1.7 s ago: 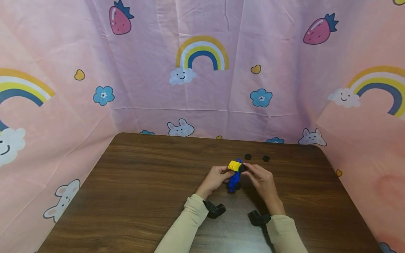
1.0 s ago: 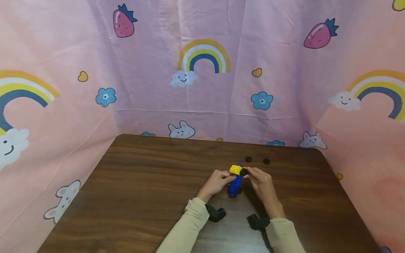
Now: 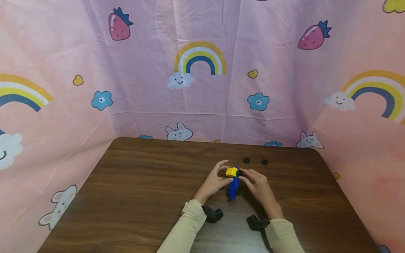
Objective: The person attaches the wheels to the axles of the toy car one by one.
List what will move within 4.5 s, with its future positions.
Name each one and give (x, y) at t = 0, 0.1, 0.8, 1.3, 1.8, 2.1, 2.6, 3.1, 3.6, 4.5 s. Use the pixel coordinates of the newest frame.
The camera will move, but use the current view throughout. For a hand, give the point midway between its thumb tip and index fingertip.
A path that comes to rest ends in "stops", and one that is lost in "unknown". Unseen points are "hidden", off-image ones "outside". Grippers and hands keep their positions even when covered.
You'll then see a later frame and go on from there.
blue and yellow toy car: (233, 181) (235, 183) (241, 187) (234, 176) (231, 171) (226, 167) (221, 164) (221, 164) (221, 167) (224, 171)
left hand: (226, 170) (228, 172) (231, 181) (224, 171) (221, 169) (218, 164) (214, 161) (217, 164) (217, 167) (220, 168)
right hand: (234, 174) (234, 174) (234, 177) (245, 173) (258, 167) (262, 166) (261, 165) (261, 164) stops

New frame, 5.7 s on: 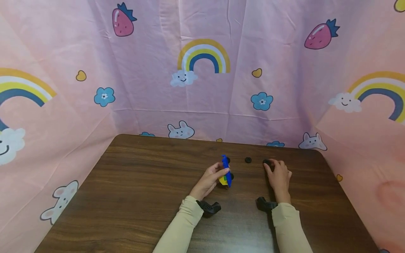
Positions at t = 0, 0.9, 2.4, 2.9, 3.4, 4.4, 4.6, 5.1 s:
small black toy wheel: (266, 162) (264, 164) (267, 163) (266, 165) (263, 164) (257, 167) (258, 165) (254, 165)
right hand: (261, 162) (261, 164) (261, 163) (260, 165) (257, 165) (252, 166) (252, 166) (248, 166)

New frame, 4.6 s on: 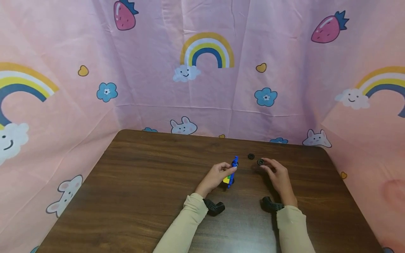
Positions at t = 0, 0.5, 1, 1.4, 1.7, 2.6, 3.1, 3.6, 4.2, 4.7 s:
small black toy wheel: (261, 162) (257, 162) (252, 161) (250, 161) (248, 161) (240, 162) (238, 164) stops
right hand: (255, 163) (251, 163) (247, 163) (244, 162) (242, 162) (235, 163) (232, 165) stops

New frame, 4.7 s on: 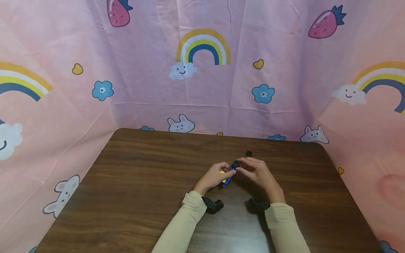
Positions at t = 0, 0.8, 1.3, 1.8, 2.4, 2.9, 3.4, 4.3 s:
small black toy wheel: (237, 164) (238, 165) (238, 164) (238, 162) (243, 168) (243, 173) (242, 174) (244, 163)
right hand: (231, 166) (232, 167) (233, 165) (233, 162) (239, 167) (240, 171) (236, 174) (238, 165)

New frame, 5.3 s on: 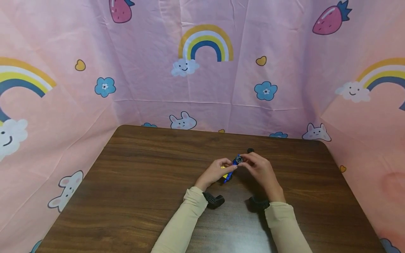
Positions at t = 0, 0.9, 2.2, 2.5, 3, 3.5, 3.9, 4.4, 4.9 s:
small black toy wheel: (239, 160) (239, 160) (237, 159) (228, 154) stops
left hand: (229, 167) (229, 168) (228, 164) (224, 161) stops
right hand: (234, 160) (233, 161) (232, 158) (242, 153) (248, 156) (246, 155) (247, 153) stops

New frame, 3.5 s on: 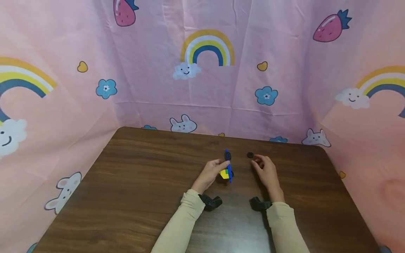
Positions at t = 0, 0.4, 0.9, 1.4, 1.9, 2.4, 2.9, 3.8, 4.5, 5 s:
small black toy wheel: (251, 155) (251, 155) (251, 155) (251, 155) (250, 156) (250, 157) (250, 159) (244, 168) (239, 166) (234, 171)
right hand: (246, 159) (247, 157) (248, 155) (246, 155) (245, 156) (245, 157) (244, 160) (240, 168) (234, 167) (229, 171)

